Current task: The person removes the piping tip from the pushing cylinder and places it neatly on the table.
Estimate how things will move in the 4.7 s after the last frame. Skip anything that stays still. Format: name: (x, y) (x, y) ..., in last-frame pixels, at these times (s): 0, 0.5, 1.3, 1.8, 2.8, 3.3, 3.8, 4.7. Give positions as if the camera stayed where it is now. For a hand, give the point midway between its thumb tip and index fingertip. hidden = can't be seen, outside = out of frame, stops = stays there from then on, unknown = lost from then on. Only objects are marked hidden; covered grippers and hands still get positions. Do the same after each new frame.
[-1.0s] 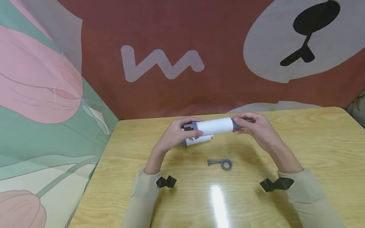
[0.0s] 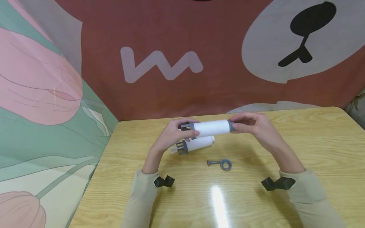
gray screw collar: (232, 126) (233, 124) (234, 126) (235, 124) (237, 122) (239, 122) stops
right hand: (232, 122) (234, 122) (234, 123) (236, 123) (240, 121) (242, 119) stops

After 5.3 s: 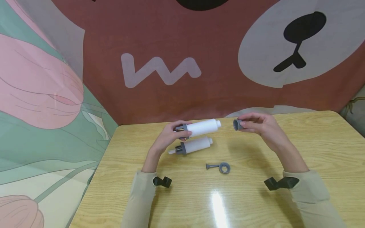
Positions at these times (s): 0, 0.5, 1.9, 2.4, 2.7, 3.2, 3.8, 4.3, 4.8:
white piping cylinder with plunger: (198, 129) (195, 129) (191, 131) (192, 135) (193, 137) (192, 138) (190, 138) (186, 139) (186, 139)
gray screw collar: (238, 125) (237, 126) (237, 126) (237, 126) (237, 126) (237, 126) (236, 127) (235, 128) (228, 132)
left hand: (193, 129) (192, 129) (188, 131) (190, 135) (190, 136) (190, 138) (190, 138) (188, 129) (205, 130)

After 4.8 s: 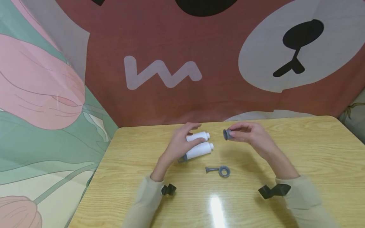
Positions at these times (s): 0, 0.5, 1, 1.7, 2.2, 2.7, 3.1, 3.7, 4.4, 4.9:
gray screw collar: (228, 134) (220, 139) (217, 141) stops
left hand: (205, 133) (220, 141) (220, 142) (217, 140) (216, 140) (216, 141) (216, 140) (217, 143) stops
right hand: (230, 132) (223, 135) (221, 136) (223, 138) (224, 134) (223, 136) (223, 136) (221, 137) (218, 140) (218, 140)

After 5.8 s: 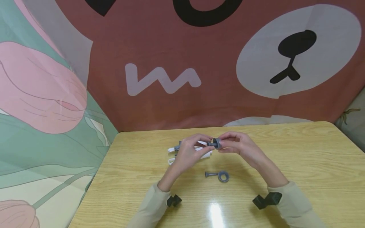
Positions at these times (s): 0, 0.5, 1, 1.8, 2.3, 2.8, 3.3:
gray screw collar: (217, 144) (218, 143) (219, 145) (230, 175) (228, 180) (227, 182) (227, 184)
narrow gray piping tip: (211, 144) (211, 144) (209, 146) (209, 171) (213, 178) (212, 182) (212, 181)
left hand: (215, 145) (214, 145) (210, 147) (209, 174) (212, 181) (212, 184) (212, 186)
right hand: (220, 142) (220, 141) (221, 143) (233, 173) (232, 178) (230, 180) (230, 184)

